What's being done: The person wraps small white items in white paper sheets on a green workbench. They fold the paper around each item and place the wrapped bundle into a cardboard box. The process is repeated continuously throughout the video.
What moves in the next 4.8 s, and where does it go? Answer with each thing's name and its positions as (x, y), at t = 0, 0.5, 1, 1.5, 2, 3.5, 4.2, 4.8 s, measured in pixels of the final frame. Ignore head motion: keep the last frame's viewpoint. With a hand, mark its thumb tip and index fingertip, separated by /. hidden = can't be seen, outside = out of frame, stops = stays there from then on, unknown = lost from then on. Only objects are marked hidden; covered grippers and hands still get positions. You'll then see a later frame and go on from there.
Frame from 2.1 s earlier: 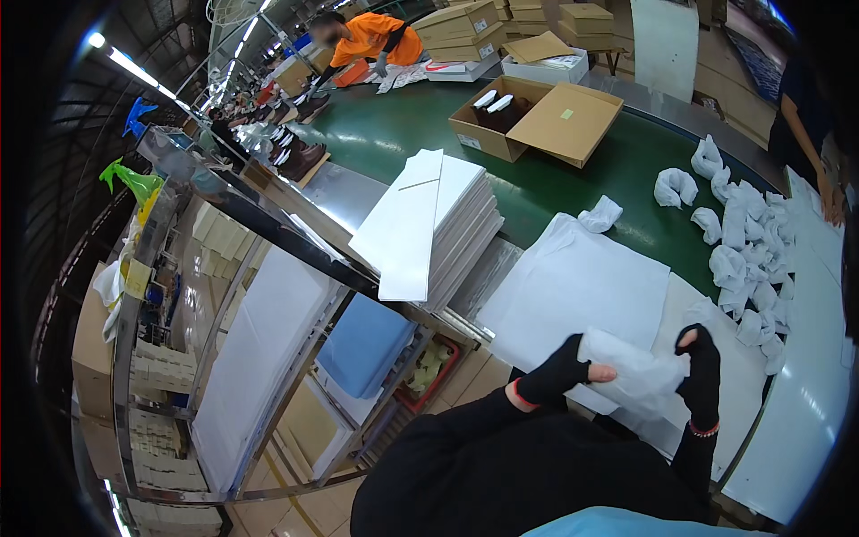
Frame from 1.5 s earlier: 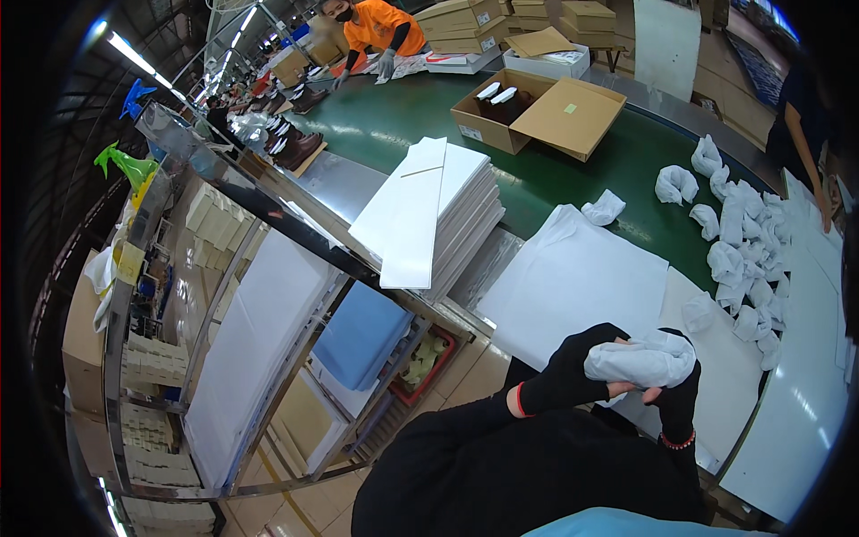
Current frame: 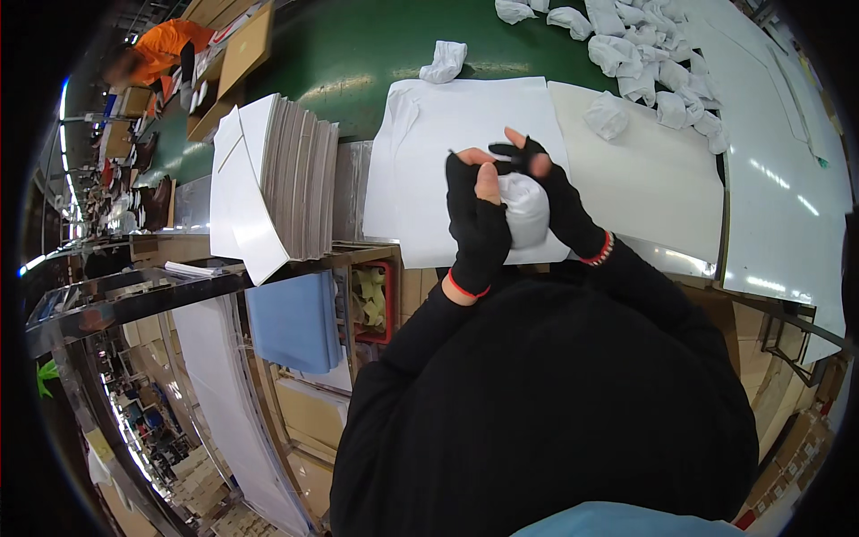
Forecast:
white paper-wrapped bundle: (522, 209) (709, 245) (729, 274) hidden hidden hidden hidden hidden
cream stuffing paper: (644, 175) (644, 175) (644, 175) (647, 176) (507, 150) (332, 200) (512, 173) (475, 223)
left hand: (484, 166)/(490, 155) (408, 211)/(373, 201) (385, 158)/(367, 148) (478, 186)/(453, 156) (461, 148)/(461, 143) (290, 253)/(304, 216) (435, 197)/(412, 178) (479, 241)/(449, 187)
right hand: (504, 176)/(510, 132) (698, 251)/(704, 235) (725, 269)/(734, 265) (649, 179)/(653, 172) (638, 210)/(651, 188) (505, 177)/(527, 188) (534, 200)/(534, 182) (502, 203)/(494, 174)

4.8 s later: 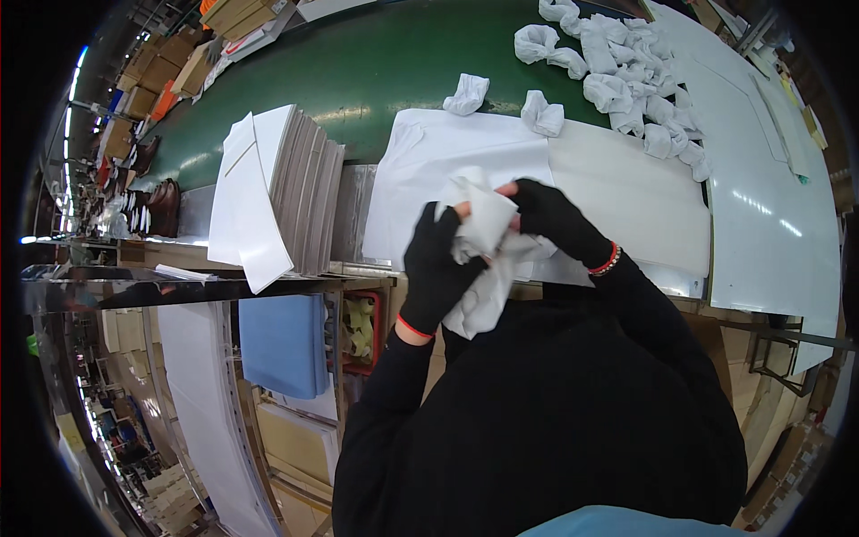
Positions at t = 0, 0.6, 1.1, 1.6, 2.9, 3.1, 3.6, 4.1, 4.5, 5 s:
cream stuffing paper: (483, 242) (437, 210) (461, 197) (496, 233) (477, 227) (490, 215) (478, 222) (491, 208) hidden hidden
white wrapping paper sheet: (450, 161) (483, 181) (478, 221) (480, 222) (480, 220) (488, 205) (478, 216) (489, 204) (486, 202) (505, 212)
left hand: (486, 259)/(463, 204) (441, 238)/(433, 194) (452, 198)/(449, 169) (484, 234)/(484, 201) (482, 211)/(478, 211) (489, 217)/(482, 177) (476, 237)/(474, 225) (487, 235)/(472, 197) (480, 190)/(465, 184) (500, 187)/(485, 151)
right hand: (508, 223)/(501, 197) (528, 242)/(526, 231) (536, 274)/(536, 257) (538, 274)/(536, 263) (502, 266)/(493, 228) (503, 251)/(496, 212) (497, 216)/(496, 197) (506, 172)/(510, 149) (500, 221)/(493, 220) (532, 256)/(519, 223)

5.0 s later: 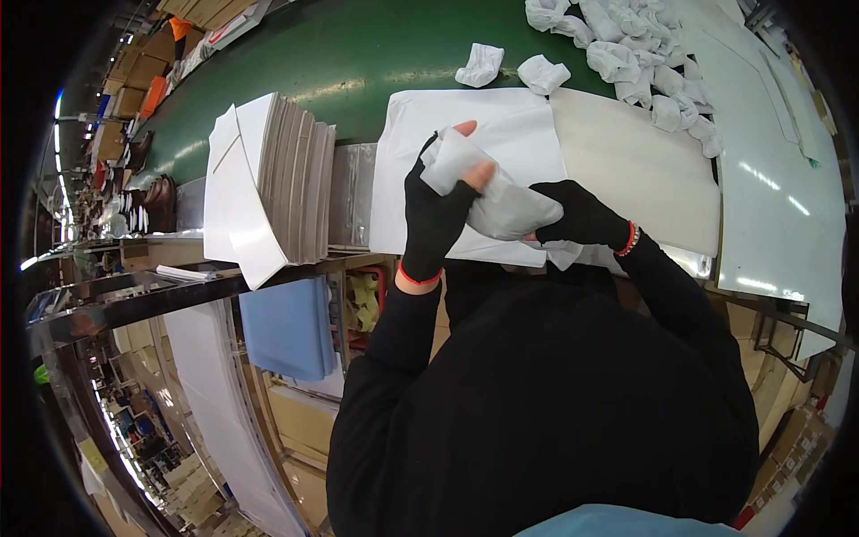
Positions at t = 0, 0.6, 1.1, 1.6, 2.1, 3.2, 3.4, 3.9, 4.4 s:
white wrapping paper sheet: (499, 199) (532, 218) (522, 203) (533, 167) (532, 199) (535, 233) (527, 216) (654, 252) hidden
left hand: (493, 172)/(476, 131) (531, 214)/(506, 177) (504, 186)/(491, 160) (535, 187)/(514, 156) (483, 146)/(507, 174) (498, 187)/(533, 187) (490, 196)/(502, 186) (505, 236)/(509, 212) (503, 224)/(505, 232)
right hand: (531, 240)/(517, 204) (543, 249)/(533, 218) (567, 199)/(561, 161) (544, 186)/(542, 162) (530, 206)/(528, 197) (558, 148)/(526, 114) (498, 268)/(510, 181) (649, 263)/(647, 247) (734, 322)/(751, 329)

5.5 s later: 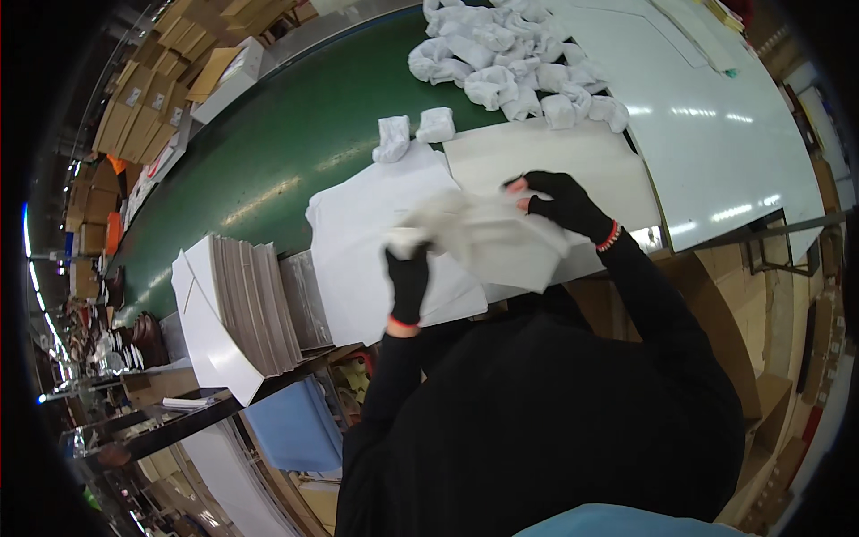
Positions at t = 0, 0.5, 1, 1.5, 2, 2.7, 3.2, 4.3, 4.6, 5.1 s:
cream stuffing paper: (483, 231) (398, 219) (418, 226) (395, 254) (416, 244) (424, 250) (429, 276) (414, 230) hidden hidden
white wrapping paper sheet: (369, 248) (369, 248) (369, 248) (424, 233) (419, 265) (430, 275) (441, 282) (442, 260) (455, 260) (435, 214)
left hand: (418, 243)/(421, 238) (339, 273)/(323, 263) (415, 252)/(374, 215) (402, 284)/(381, 246) (395, 244)/(395, 222) (425, 292)/(412, 279) (416, 272)/(410, 278) (408, 259)/(392, 246) (413, 246)/(423, 241) (380, 258)/(353, 218)
right hand: (522, 205)/(515, 193) (575, 195)/(575, 184) (412, 229)/(395, 228) (480, 280)/(474, 266) (475, 281)/(473, 275) (456, 256)/(453, 245) (447, 290)/(421, 263) (432, 243)/(442, 245) (419, 241)/(418, 239) (437, 262)/(423, 219)

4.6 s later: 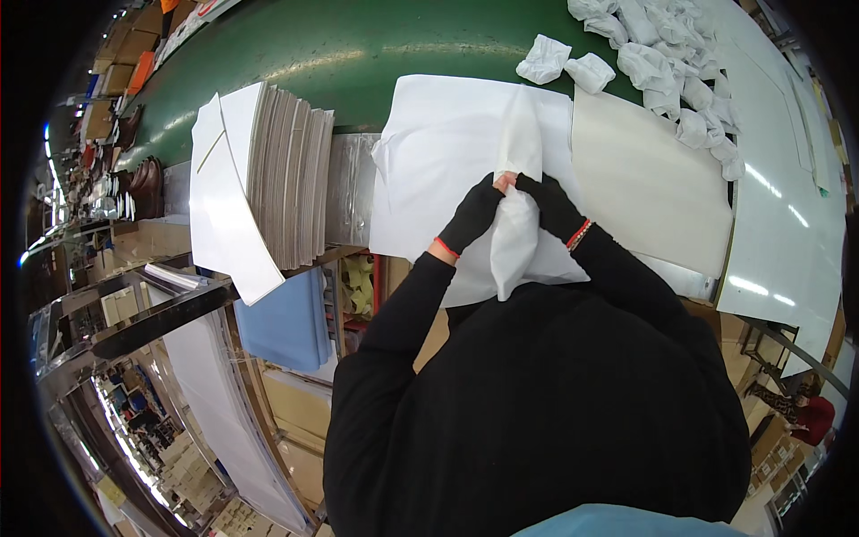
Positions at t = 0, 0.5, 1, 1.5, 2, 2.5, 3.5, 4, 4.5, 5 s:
white wrapping paper sheet: (517, 201) (536, 173) (546, 260) (559, 262) (559, 232) (585, 241) (570, 270) (531, 244) (536, 223) (532, 239)
left hand: (506, 181)/(512, 177) (492, 191)/(463, 126) (522, 217)/(494, 174) (540, 247)/(526, 226) (535, 231)/(512, 204) (571, 257)/(562, 233) (544, 213)/(547, 241) (507, 200)/(537, 201) (547, 252)/(516, 196) (543, 260)/(510, 227)
right hand: (515, 179)/(507, 173) (551, 223)/(554, 169) (557, 292)/(557, 229) (590, 309)/(590, 257) (626, 214)/(620, 194) (589, 275)/(596, 227) (614, 200)/(579, 190) (540, 194)/(564, 140) (534, 275)/(541, 217) (531, 289)/(534, 243)

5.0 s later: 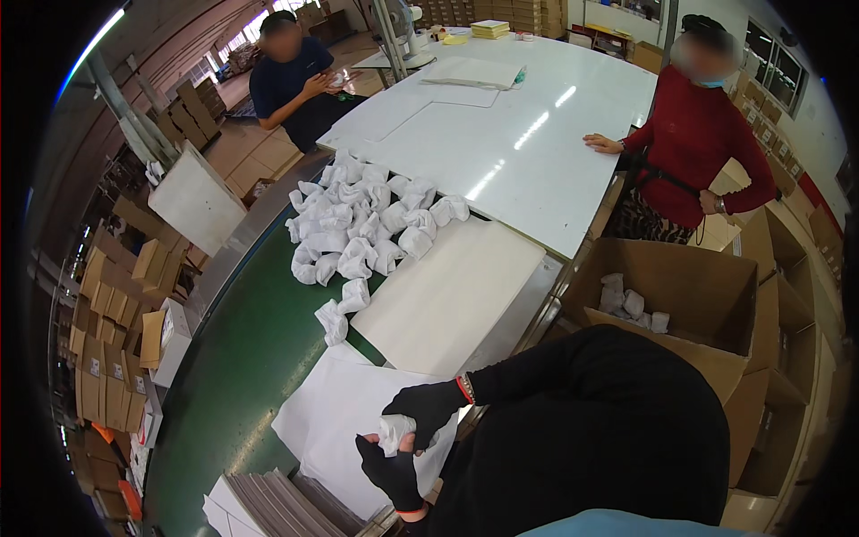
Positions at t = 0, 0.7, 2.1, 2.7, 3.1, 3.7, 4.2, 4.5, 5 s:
white wrapping paper sheet: (395, 432) (401, 433) (567, 295) hidden hidden hidden hidden hidden hidden
left hand: (411, 433)/(379, 440) (412, 436)/(391, 440) (365, 451)/(344, 457) (375, 450)/(347, 455) (224, 478)/(218, 467) (328, 467)/(302, 465) (358, 469)/(336, 466) stops
right hand: (422, 452)/(397, 433) (425, 457)/(398, 434) (563, 306)/(560, 296) (640, 268)/(664, 247) (532, 256)/(541, 225) (501, 295)/(510, 267) stops

